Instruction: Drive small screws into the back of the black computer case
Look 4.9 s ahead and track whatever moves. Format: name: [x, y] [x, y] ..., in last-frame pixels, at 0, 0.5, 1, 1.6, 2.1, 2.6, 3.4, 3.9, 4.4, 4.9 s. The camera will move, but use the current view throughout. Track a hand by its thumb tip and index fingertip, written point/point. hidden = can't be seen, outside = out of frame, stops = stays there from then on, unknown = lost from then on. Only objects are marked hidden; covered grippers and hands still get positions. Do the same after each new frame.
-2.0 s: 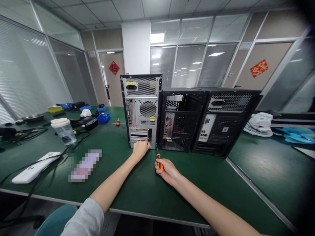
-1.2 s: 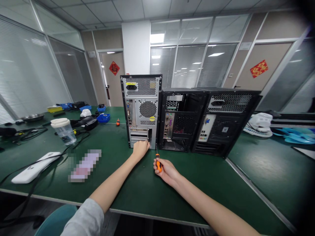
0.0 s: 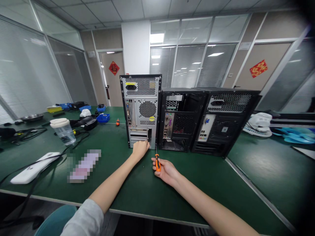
right hand: [157, 159]/[154, 158] [157, 160]/[158, 160] [156, 158]/[157, 160] [154, 161]/[159, 162] [155, 161]/[159, 162] [154, 159]/[156, 160] [156, 160]/[154, 159] [157, 161]/[154, 159] [157, 162]/[157, 160] [152, 163]/[158, 161]

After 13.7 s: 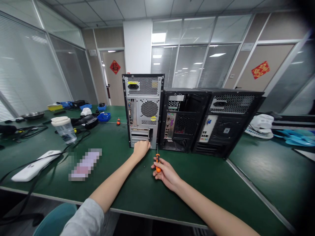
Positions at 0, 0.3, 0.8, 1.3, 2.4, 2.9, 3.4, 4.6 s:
right hand: [154, 162]/[155, 158] [154, 162]/[155, 159] [155, 161]/[160, 163] [155, 160]/[157, 162] [157, 161]/[158, 162] [157, 162]/[157, 160] stops

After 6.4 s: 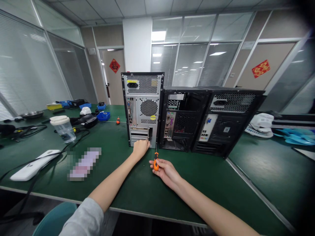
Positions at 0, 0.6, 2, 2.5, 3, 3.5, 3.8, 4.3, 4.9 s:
orange and black screwdriver: [156, 159] [156, 159] [155, 158] [155, 156] [155, 157] [148, 165] [146, 170] [147, 169] [151, 161]
left hand: [149, 142]/[146, 145] [149, 142]/[146, 145] [149, 142]/[146, 145] [149, 142]/[147, 145] [148, 140]/[145, 142] [150, 148]/[149, 129] stops
right hand: [155, 160]/[157, 161] [156, 160]/[156, 161] [156, 159]/[156, 159] [156, 158]/[155, 158] [155, 158]/[155, 158] [149, 171]/[150, 166] [147, 177]/[148, 171] [147, 175]/[149, 169] [151, 167]/[153, 163]

